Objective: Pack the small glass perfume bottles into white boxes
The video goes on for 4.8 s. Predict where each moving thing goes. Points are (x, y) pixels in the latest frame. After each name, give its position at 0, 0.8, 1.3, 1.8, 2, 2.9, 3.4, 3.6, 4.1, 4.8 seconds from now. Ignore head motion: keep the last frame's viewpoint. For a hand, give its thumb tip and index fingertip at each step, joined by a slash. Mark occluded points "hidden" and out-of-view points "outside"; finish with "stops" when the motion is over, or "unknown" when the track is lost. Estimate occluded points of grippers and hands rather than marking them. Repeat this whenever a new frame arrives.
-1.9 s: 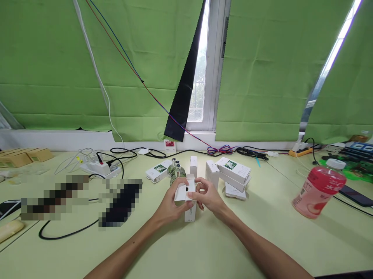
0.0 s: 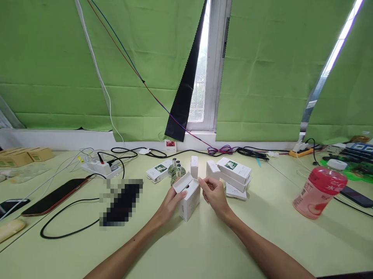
right hand: (199, 178)/(202, 190) (198, 184)/(198, 182) (200, 185)/(196, 180) (201, 184)/(195, 181) (201, 184)/(196, 181) (201, 179)/(196, 182) (201, 177)/(204, 181) (201, 178)/(203, 184) (201, 183)/(204, 187) (199, 183)/(205, 189)

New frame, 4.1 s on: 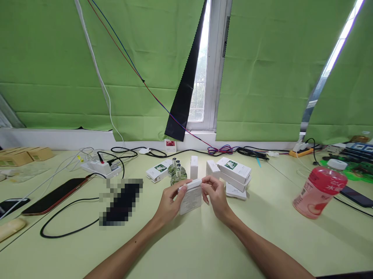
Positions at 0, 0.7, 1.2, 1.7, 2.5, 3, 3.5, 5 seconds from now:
right hand: (201, 182)/(204, 187) (199, 183)/(205, 188) (200, 183)/(203, 188) (200, 184)/(203, 188) (203, 177)/(207, 187) (199, 177)/(203, 181) stops

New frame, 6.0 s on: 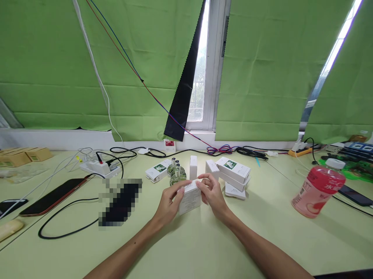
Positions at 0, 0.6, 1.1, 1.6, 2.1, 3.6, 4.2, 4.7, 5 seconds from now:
white perfume box with tuck flap: (189, 198) (190, 198) (190, 197) (190, 197) (190, 198) (197, 190) (198, 183) (200, 183) (202, 183)
left hand: (185, 188)/(192, 183) (185, 188)/(193, 183) (185, 189)/(194, 186) (190, 193)/(197, 186) (193, 198)/(197, 186) (197, 204)/(192, 175) (195, 197)/(194, 190) (196, 197)/(199, 193) (197, 196)/(200, 193)
right hand: (197, 181)/(199, 180) (196, 182)/(198, 180) (196, 181)/(198, 180) (198, 178)/(199, 180) (200, 176)/(200, 182) (214, 173)/(215, 168) (214, 171)/(214, 164) (205, 174)/(207, 166) (202, 176)/(206, 166)

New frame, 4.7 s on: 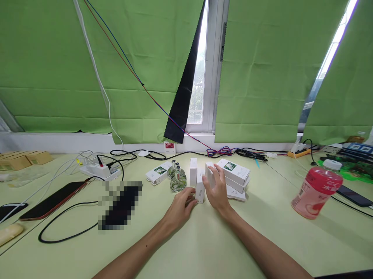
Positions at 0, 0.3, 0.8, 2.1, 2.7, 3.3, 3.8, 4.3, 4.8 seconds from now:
white perfume box with tuck flap: (200, 185) (202, 185) (203, 183) (201, 173) stops
left hand: (197, 200)/(199, 195) (198, 199)/(200, 195) (198, 198)/(201, 194) (201, 204)/(203, 186) (201, 205)/(202, 185) (199, 202)/(198, 184) (193, 187)/(201, 170) (196, 184)/(203, 166) (199, 186)/(203, 166)
right hand: (205, 176)/(207, 168) (202, 178)/(206, 168) (200, 179)/(204, 169) (205, 180)/(213, 164) (204, 181)/(211, 167) (206, 181)/(209, 168) (205, 184)/(208, 172) (206, 186)/(209, 173) (208, 186)/(210, 173)

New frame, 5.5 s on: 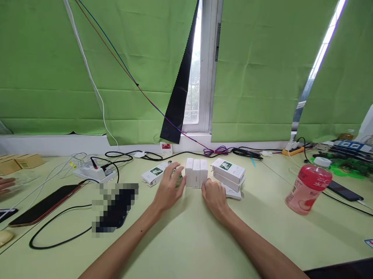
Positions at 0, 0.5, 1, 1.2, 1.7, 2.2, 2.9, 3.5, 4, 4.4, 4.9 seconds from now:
flat white carton with green picture: (154, 174) (154, 174) (155, 174) (155, 174) (154, 178) (153, 181) stops
left hand: (182, 176)/(184, 168) (159, 179)/(155, 170) (158, 181)/(156, 173) (158, 181)/(157, 173) (161, 186)/(157, 179) (164, 192)/(162, 182) (176, 190)/(174, 191) (178, 192)/(176, 197) (179, 189)/(176, 195) (183, 188)/(179, 191) (176, 185)/(176, 183)
right hand: (206, 184)/(206, 189) (193, 196)/(191, 199) (193, 197)/(190, 200) stops

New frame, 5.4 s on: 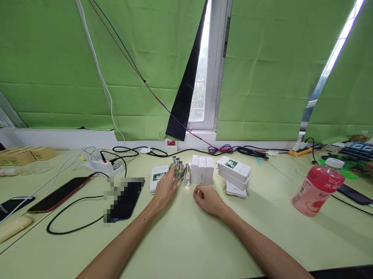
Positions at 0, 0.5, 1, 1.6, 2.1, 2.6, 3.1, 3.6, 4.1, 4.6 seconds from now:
small round glass perfume bottle: (180, 173) (179, 173) (178, 173) (178, 174) (177, 181) (189, 191) (196, 187) (198, 186) (201, 184) (202, 183)
left hand: (177, 178)/(178, 173) (174, 179)/(176, 174) (173, 179)/(175, 174) (178, 180)/(176, 171) (175, 191)/(175, 184) (187, 198)/(187, 190) (189, 190)/(191, 182) (160, 197)/(171, 175) (158, 192)/(170, 175) (168, 185)/(172, 180)
right hand: (197, 196)/(194, 199) (197, 196)/(194, 199) (197, 196)/(194, 199) (197, 196)/(195, 199) (197, 194)/(194, 197) (197, 184)/(195, 177) (196, 187)/(196, 175) (198, 185)/(198, 175) (202, 183)/(201, 175) (203, 182)/(202, 175)

